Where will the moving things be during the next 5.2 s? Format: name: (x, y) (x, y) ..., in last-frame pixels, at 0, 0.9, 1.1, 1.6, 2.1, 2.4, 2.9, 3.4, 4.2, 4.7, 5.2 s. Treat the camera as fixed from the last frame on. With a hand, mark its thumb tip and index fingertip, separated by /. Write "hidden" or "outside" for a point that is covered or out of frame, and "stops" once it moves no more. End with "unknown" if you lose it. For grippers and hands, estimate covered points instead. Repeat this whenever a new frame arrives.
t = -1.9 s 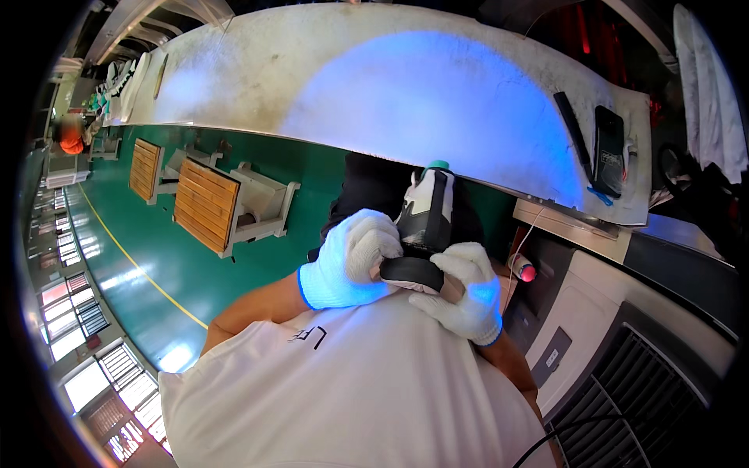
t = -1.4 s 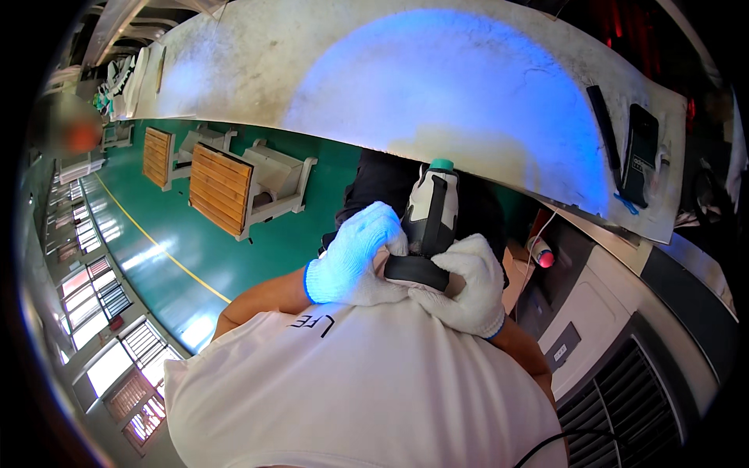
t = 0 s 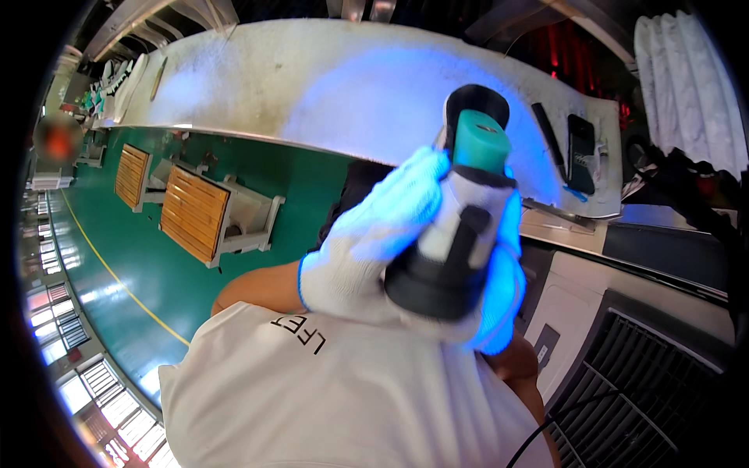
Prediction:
grey and black sneaker on a green last: (459, 211) (481, 207) (466, 194) (347, 154) (359, 139) (359, 126) (341, 117) (343, 131) (332, 133) (331, 130) (324, 132)
black-handled knife: (549, 143) (549, 143) (549, 143) (549, 143) (518, 134) (480, 136) (418, 68) (431, 81) (424, 99) (416, 105) (391, 92)
left hand: (446, 290)/(435, 161) (457, 275)/(482, 226) (440, 252)/(439, 178) (354, 217)/(271, 111) (336, 215)/(314, 91) (324, 199)/(315, 74) (344, 197)/(324, 71) (344, 205)/(328, 99) (340, 183)/(304, 104) (338, 176)/(295, 97) (332, 176)/(285, 95)
right hand: (451, 235)/(478, 173) (457, 276)/(487, 207) (415, 254)/(490, 170) (504, 127)/(527, 108) (510, 126)/(522, 125) (481, 93)/(471, 96) (432, 15)/(405, 38) (447, 39)/(425, 62) (437, 57)/(416, 82) (440, 54)/(426, 73) (374, 67)/(380, 91)

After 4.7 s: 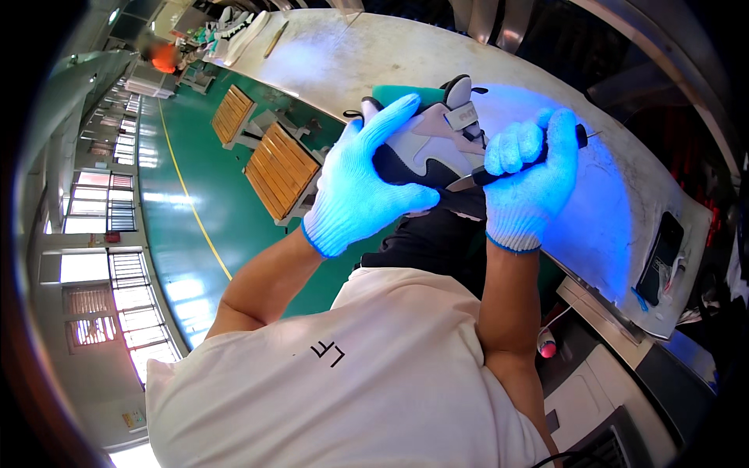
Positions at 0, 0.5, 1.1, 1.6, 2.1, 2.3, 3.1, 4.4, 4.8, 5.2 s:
grey and black sneaker on a green last: (431, 152) (423, 150) (437, 147) (466, 141) (534, 147) (532, 157) (524, 180) (517, 193) (511, 194) (512, 202)
black-handled knife: (517, 164) (476, 123) (461, 116) (562, 80) (586, 228) (630, 234) (641, 235) (577, 265) (569, 253) (569, 265)
left hand: (422, 200)/(404, 106) (417, 197)/(395, 100) (429, 188)/(421, 96) (430, 132)/(443, 87) (529, 176)/(564, 114) (446, 160)/(474, 114) (505, 223)/(571, 148) (503, 240)/(559, 177) (494, 244)/(531, 149) (501, 241)/(506, 142)
right hand: (559, 112)/(539, 127) (488, 105)/(487, 132) (508, 107)/(499, 117) (558, 77)/(564, 90) (575, 169)/(571, 170) (600, 158)/(592, 153) (654, 160)/(629, 156) (537, 243)/(607, 208) (521, 245)/(563, 210) (517, 258)/(555, 219)

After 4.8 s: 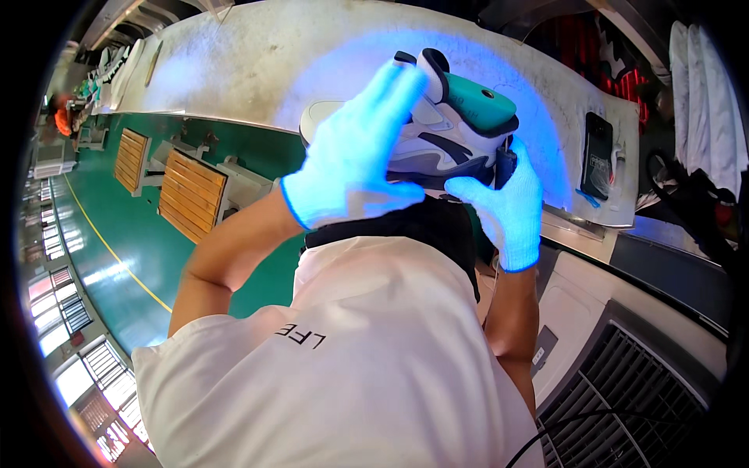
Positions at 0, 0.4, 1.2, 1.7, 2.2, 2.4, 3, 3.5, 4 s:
grey and black sneaker on a green last: (421, 135) (424, 142) (421, 152) (411, 152) (419, 139) (418, 140) (425, 147) (423, 132) (422, 133)
black-handled knife: (504, 170) (500, 191) (489, 204) (487, 207) (511, 206) (505, 174) (498, 193) (541, 192) (521, 164)
left hand: (420, 189)/(429, 81) (426, 184)/(402, 85) (424, 191)/(402, 104) (425, 190)/(404, 104) (425, 185)/(407, 92) (424, 187)/(406, 103) (425, 183)/(405, 103) (425, 176)/(405, 80) (427, 185)/(397, 83)
right hand: (449, 182)/(481, 135) (449, 196)/(474, 146) (458, 208)/(460, 181) (466, 200)/(459, 173) (519, 162)/(502, 166) (522, 130)/(509, 140) (514, 156)/(500, 155) (612, 182)/(578, 185) (587, 143)/(550, 154)

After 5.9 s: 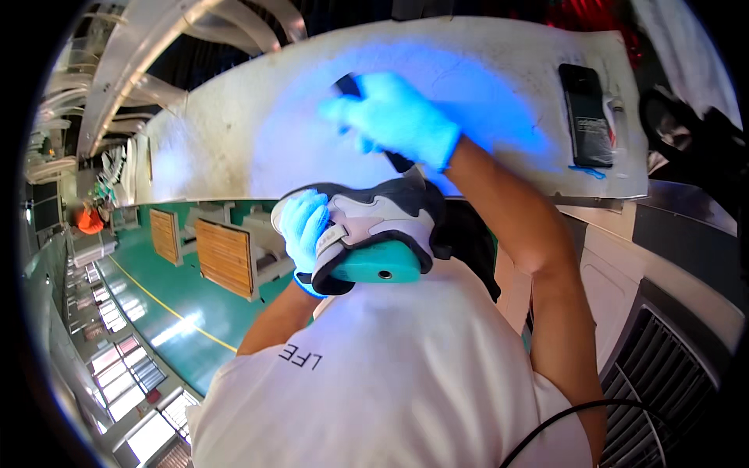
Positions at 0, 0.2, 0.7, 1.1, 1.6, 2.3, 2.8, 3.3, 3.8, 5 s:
grey and black sneaker on a green last: (365, 228) (366, 186) (370, 111) (363, 116) (353, 165) hidden hidden hidden hidden hidden
black-handled knife: (380, 131) (499, 119) (465, 149) (449, 155) (502, 127) stops
left hand: (364, 241)/(334, 212) (373, 219)/(335, 157) (351, 156)/(335, 88) (347, 159)/(332, 89) (346, 194)/(314, 154) (346, 151)/(323, 127) (348, 154)/(325, 129) (349, 153)/(327, 131) (479, 77)/(463, 31) (249, 160)/(313, 144)
right hand: (333, 110)/(348, 118) (476, 64)/(477, 83) (441, 149)/(452, 147) (430, 163)/(446, 150) (415, 177)/(427, 124) unknown

